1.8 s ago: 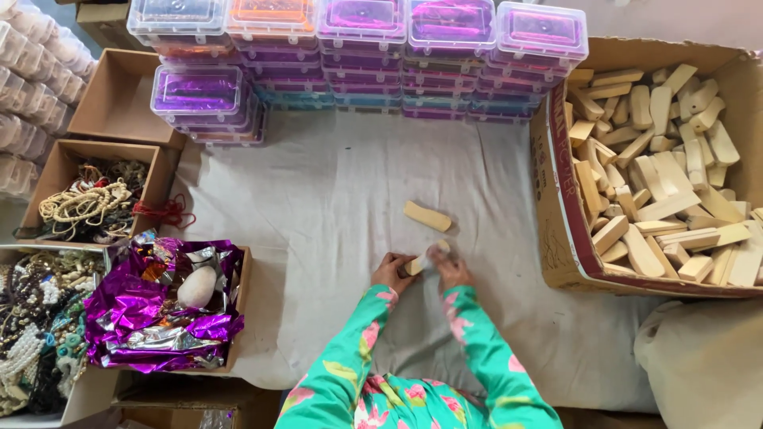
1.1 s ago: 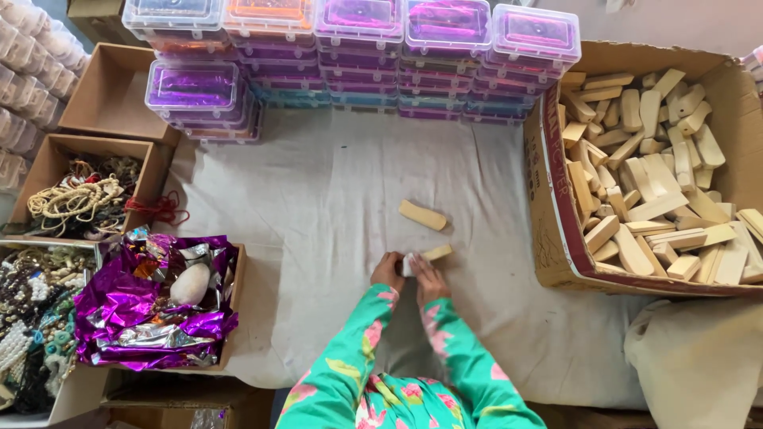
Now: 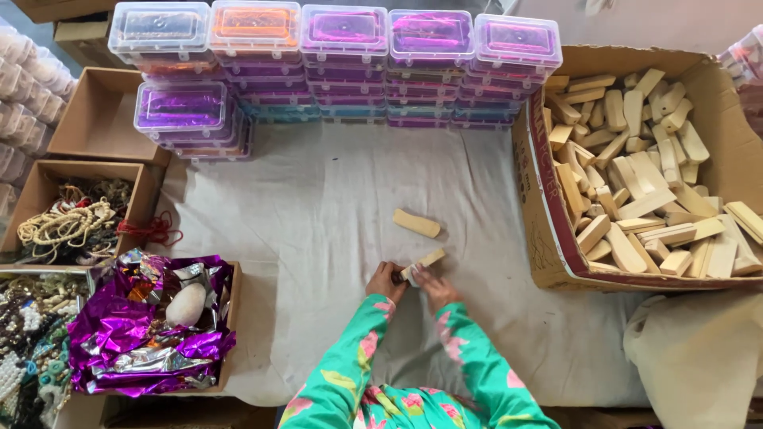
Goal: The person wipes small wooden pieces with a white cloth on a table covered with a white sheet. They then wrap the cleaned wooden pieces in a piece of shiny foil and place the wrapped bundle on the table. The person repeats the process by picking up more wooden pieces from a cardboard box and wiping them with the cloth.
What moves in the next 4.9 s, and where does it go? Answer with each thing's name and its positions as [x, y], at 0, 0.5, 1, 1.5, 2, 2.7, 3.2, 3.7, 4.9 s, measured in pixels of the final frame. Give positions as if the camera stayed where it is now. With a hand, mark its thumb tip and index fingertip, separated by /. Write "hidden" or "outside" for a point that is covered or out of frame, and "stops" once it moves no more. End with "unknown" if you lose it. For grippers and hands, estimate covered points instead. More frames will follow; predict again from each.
small white cloth: [411, 274] [425, 265] [429, 261] [417, 273] [408, 278] [427, 268] [427, 265] [419, 272] [426, 267]
right hand: [436, 284]/[418, 266] [441, 279]/[423, 260] [444, 275]/[431, 258] [430, 289]/[419, 274] [425, 291]/[409, 275] [437, 279]/[424, 263] [438, 274]/[427, 261] [427, 280]/[416, 270] [441, 283]/[429, 261]

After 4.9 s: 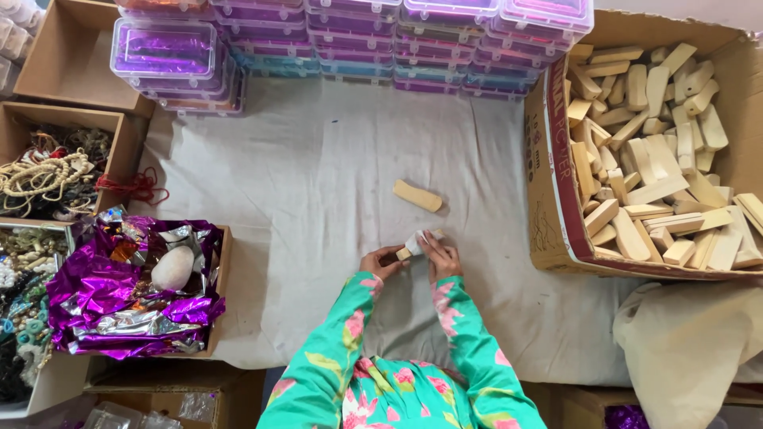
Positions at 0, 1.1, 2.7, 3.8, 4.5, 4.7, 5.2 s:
small white cloth: [417, 242] [396, 250] [427, 235] hidden [435, 237] [397, 261] [410, 231]
left hand: [406, 264]/[404, 246] [389, 240]/[394, 259] [397, 240]/[402, 252] stops
right hand: [432, 259]/[421, 237] [417, 265]/[400, 245] [437, 251]/[423, 231] outside [436, 251]/[427, 235] [409, 268]/[399, 258] [421, 247]/[409, 234]

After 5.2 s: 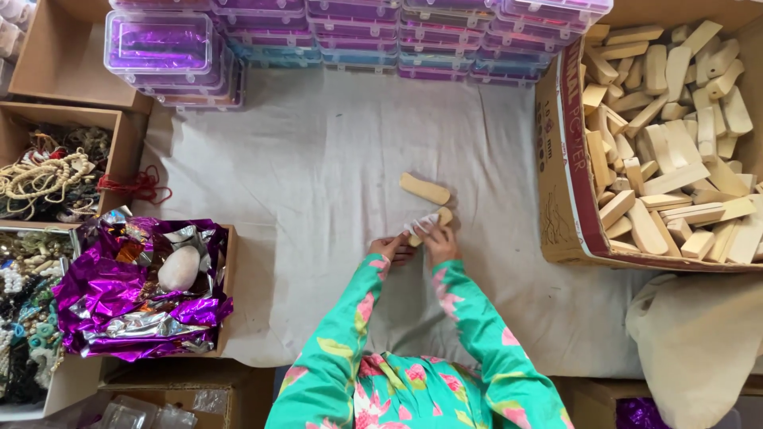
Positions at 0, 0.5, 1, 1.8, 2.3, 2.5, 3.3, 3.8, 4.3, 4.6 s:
pale wooden piece: [430, 226] [433, 227] [432, 227] [429, 238] [431, 236] [419, 225] [357, 208] stops
pale wooden piece: [424, 188] [424, 188] [424, 188] [424, 188] [424, 188] [424, 188] [424, 188] [430, 186] [430, 220] [420, 235]
small white cloth: [423, 223] [424, 229] [437, 223] [439, 226] [444, 223] [455, 228] [456, 228] [454, 227] [457, 224] [432, 229]
left hand: [407, 232]/[410, 243] [407, 232]/[411, 243] [417, 243]/[416, 247] [416, 256]/[406, 248] [417, 254]/[409, 246] [402, 238]/[397, 236] [401, 200]/[399, 176] [414, 212]/[409, 191] [416, 237]/[410, 221] [408, 250]/[402, 231]
right hand: [435, 240]/[423, 226] [431, 239]/[429, 231] [444, 237]/[432, 226] [444, 242]/[431, 230] [452, 241]/[441, 224] [463, 239]/[456, 223] [462, 239]/[455, 223] [461, 239]/[454, 224] [464, 239]/[456, 223] [438, 238]/[435, 226]

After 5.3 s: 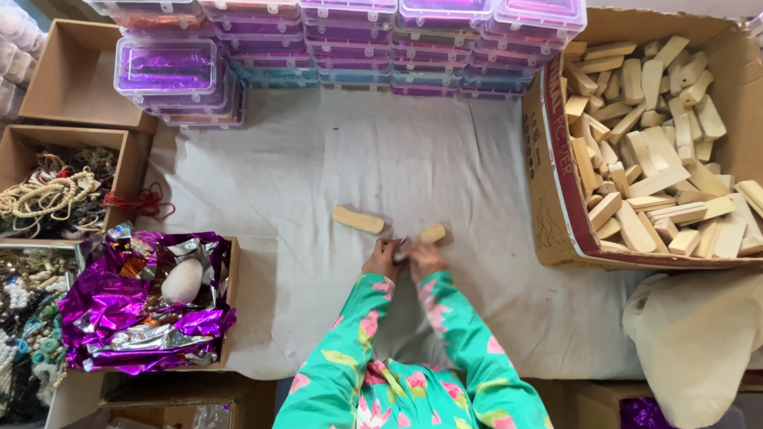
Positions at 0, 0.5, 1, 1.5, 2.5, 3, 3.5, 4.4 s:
small white cloth: [407, 250] [411, 248] [407, 253] [407, 252] [437, 227] [435, 230] [417, 244] [435, 241]
right hand: [415, 254]/[407, 246] [427, 256]/[414, 246] [421, 259]/[410, 250] [418, 261]/[408, 248] [446, 238]/[434, 226] [441, 242]/[430, 228] [425, 256]/[412, 241] [447, 253]/[433, 237]

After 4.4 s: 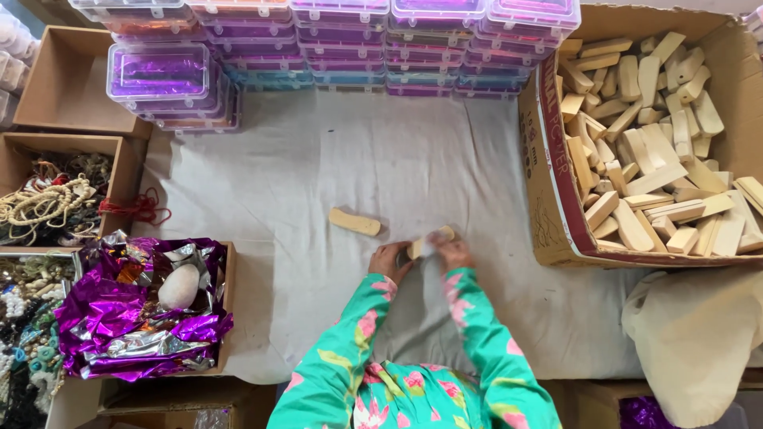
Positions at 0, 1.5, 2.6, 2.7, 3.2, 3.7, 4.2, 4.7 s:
pale wooden piece: [430, 242] [430, 243] [429, 239] [428, 241] [429, 240] [437, 232] [442, 231] [424, 228]
small white cloth: [430, 242] [435, 240] [438, 233] [433, 237] [434, 234] [431, 236] [442, 250] [413, 241]
right hand: [443, 253]/[428, 238] [445, 248]/[432, 235] [450, 241]/[436, 226] [444, 249]/[430, 233] [444, 249]/[431, 230] [444, 245]/[427, 228] [454, 256]/[444, 241] [430, 257]/[416, 240]

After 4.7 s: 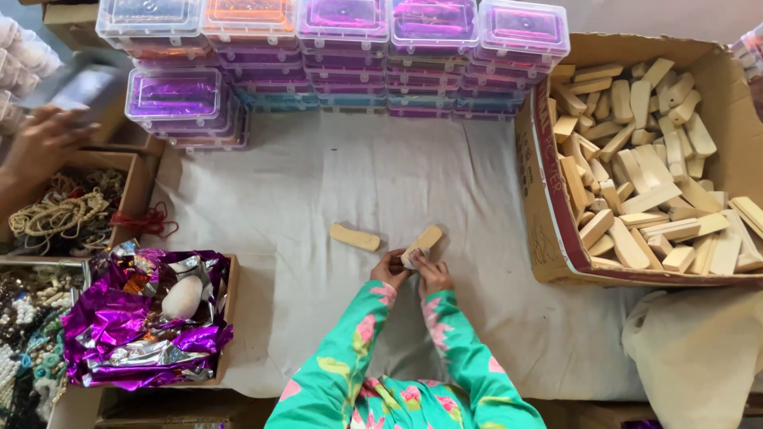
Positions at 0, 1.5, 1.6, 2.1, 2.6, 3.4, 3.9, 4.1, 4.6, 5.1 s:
pale wooden piece: [355, 237] [355, 237] [355, 237] [355, 237] [355, 237] [355, 237] [355, 237] [355, 237] [356, 248] [354, 265]
pale wooden piece: [422, 244] [427, 251] [422, 253] [423, 252] [420, 250] [415, 251] [416, 247] [415, 249] [412, 249] [409, 253]
small white cloth: [410, 257] [414, 256] [431, 245] [431, 244] [411, 252] [424, 248] [459, 247] [492, 252] [515, 252] [515, 252]
left hand: [414, 269]/[405, 252] [410, 273]/[406, 258] [410, 272]/[407, 258] [410, 270]/[407, 256] [397, 269]/[399, 255] [397, 272]/[392, 252] [396, 272]/[393, 253] [382, 265]/[380, 249] [358, 260]/[356, 243] [345, 279]/[343, 259]
right hand: [427, 273]/[413, 256] [430, 264]/[415, 250] [441, 255]/[426, 239] [440, 254]/[427, 239] [423, 266]/[411, 253] [433, 260]/[418, 247] [472, 257]/[461, 242] [493, 258]/[498, 238] [430, 262]/[425, 232] [422, 264]/[419, 240]

